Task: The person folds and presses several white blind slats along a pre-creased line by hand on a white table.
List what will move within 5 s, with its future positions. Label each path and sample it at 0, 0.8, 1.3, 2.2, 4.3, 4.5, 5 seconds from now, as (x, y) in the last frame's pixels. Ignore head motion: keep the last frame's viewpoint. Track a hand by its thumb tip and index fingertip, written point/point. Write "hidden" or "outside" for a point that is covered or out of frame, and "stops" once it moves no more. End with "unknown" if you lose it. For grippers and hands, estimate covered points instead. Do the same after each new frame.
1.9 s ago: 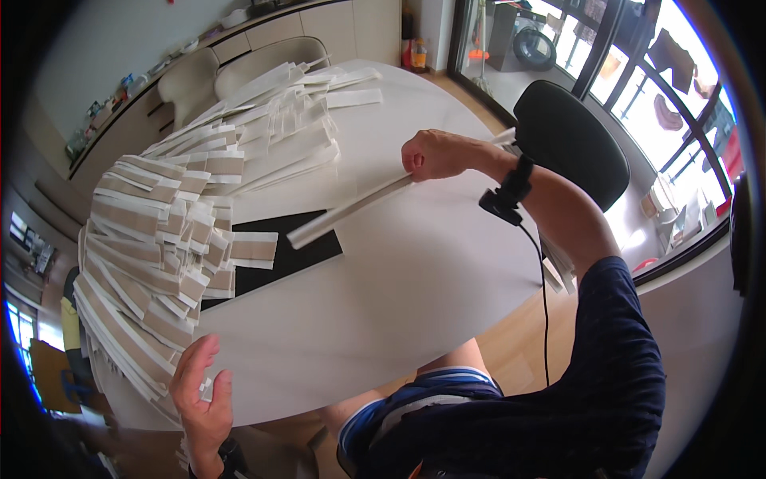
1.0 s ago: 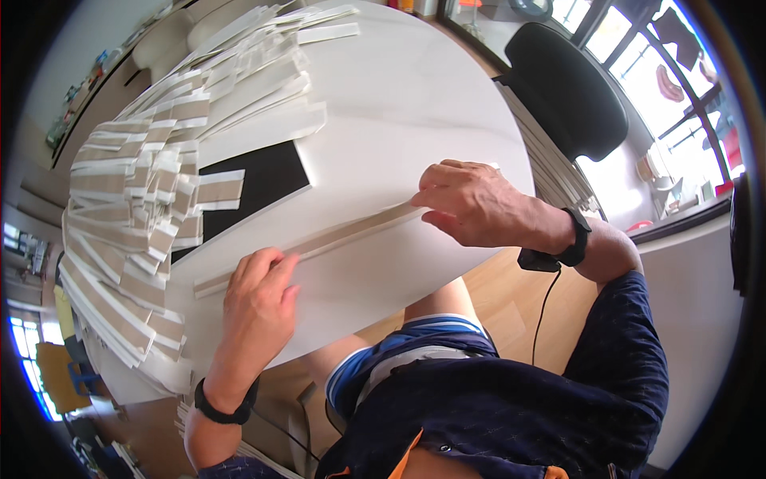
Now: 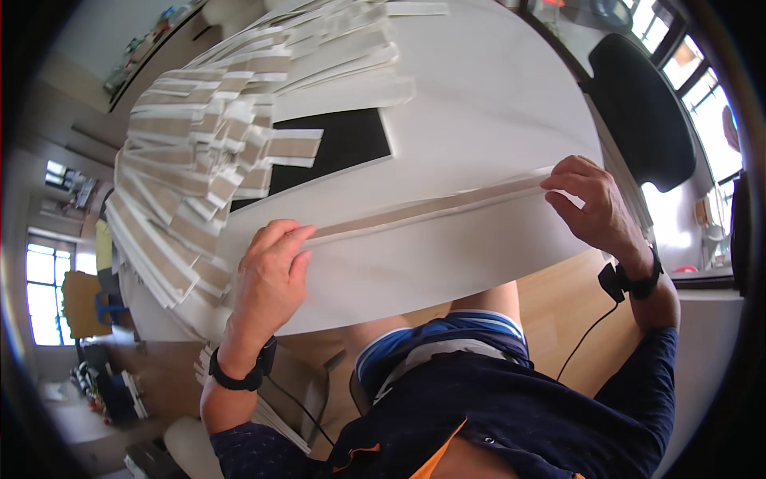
long white slat with beige center stripe: (393, 217) (387, 222) (387, 227) (386, 226) (395, 232) (395, 235) (391, 239)
left hand: (306, 257)/(312, 231) (298, 256)/(298, 252) (297, 267)/(307, 254) (307, 263)/(315, 245) (289, 263)/(302, 249) (288, 262)/(294, 261) (279, 271)/(284, 262)
right hand: (551, 199)/(549, 187) (438, 228)/(433, 215) (432, 223)/(434, 221) (399, 230)/(395, 224) (335, 261)/(326, 247) (336, 262)/(325, 252) (337, 263)/(326, 255)

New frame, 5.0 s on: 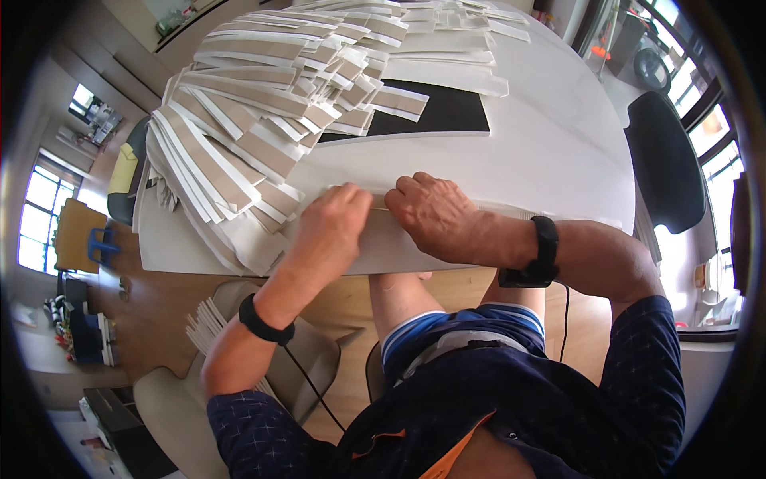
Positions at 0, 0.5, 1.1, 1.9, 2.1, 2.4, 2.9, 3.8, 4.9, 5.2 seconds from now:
long white slat with beige center stripe: (469, 205) (467, 206) (475, 208) (483, 208) (489, 210) (491, 211) (496, 210) (505, 215) (494, 216) (497, 215)
left hand: (353, 212)/(363, 203) (335, 210)/(338, 210) (361, 225)/(374, 210) (439, 243)/(455, 208) (444, 248)/(461, 210) (452, 253)/(474, 219) (491, 249)/(502, 220) (491, 250)/(504, 220) (513, 262)/(529, 226) (517, 262)/(533, 232)
right hand: (413, 218)/(404, 208) (408, 220)/(401, 210) (428, 218)/(422, 209) (484, 233)/(477, 221) (549, 225)/(552, 220) (545, 230)/(547, 226) (538, 227)/(536, 216) (544, 233)/(550, 225) (574, 236)/(572, 228) (570, 237)/(570, 231)

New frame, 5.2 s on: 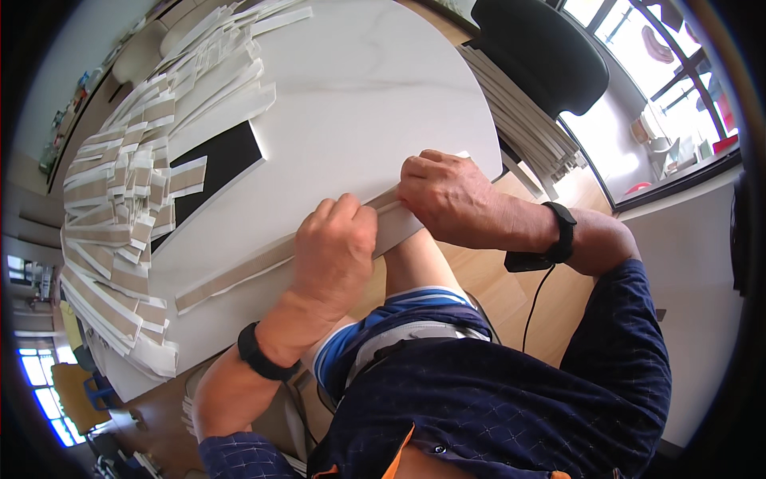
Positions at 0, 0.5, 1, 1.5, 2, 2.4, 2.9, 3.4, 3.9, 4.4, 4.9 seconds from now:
long white slat with beige center stripe: (315, 234) (314, 237) (311, 239) (321, 230) (320, 230) (324, 227) (317, 232) (324, 226) (328, 234) (330, 234) (339, 235)
left hand: (371, 261)/(362, 228) (366, 226)/(370, 220) (374, 241)/(383, 216) (378, 271)/(386, 218) (378, 271)/(391, 214) (382, 273)/(395, 210) (380, 280)/(381, 230) (325, 251)/(334, 234) (321, 223)/(317, 221) (334, 218)/(330, 217) (340, 218)/(340, 217)
right hand: (418, 205)/(414, 199) (418, 204)/(416, 196) (424, 211)/(415, 200) (436, 202)/(439, 197) (485, 188)/(490, 184) (462, 216)/(440, 195) (474, 218)/(449, 199) (401, 242)/(378, 221) (399, 249)/(379, 225) (401, 247)/(378, 224) (399, 255)/(376, 226)

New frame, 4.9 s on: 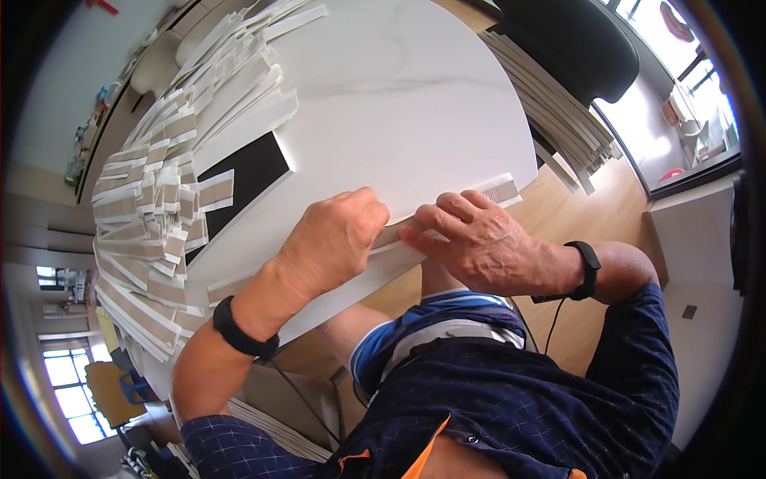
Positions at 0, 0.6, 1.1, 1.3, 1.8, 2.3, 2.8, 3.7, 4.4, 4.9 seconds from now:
long white slat with beige center stripe: (373, 238) (371, 238) (363, 241) (360, 240) (324, 254) (353, 250) (366, 234) (362, 232) (367, 225) (373, 220)
left hand: (373, 225)/(373, 225) (381, 216)/(368, 214) (356, 206)/(335, 204) (282, 234)/(274, 231) (242, 257)/(238, 244) (300, 277)/(294, 256) (340, 254)/(336, 241) (349, 240)/(347, 237) (348, 237)/(354, 236) (401, 271)/(367, 215)
right hand: (433, 261)/(410, 233) (436, 264)/(408, 230) (436, 260)/(408, 232) (450, 260)/(421, 231) (468, 195)/(450, 181) (468, 203)/(455, 179) (450, 180)/(451, 176) (461, 163)/(464, 164) (464, 168)/(467, 171) (456, 177)/(457, 170)

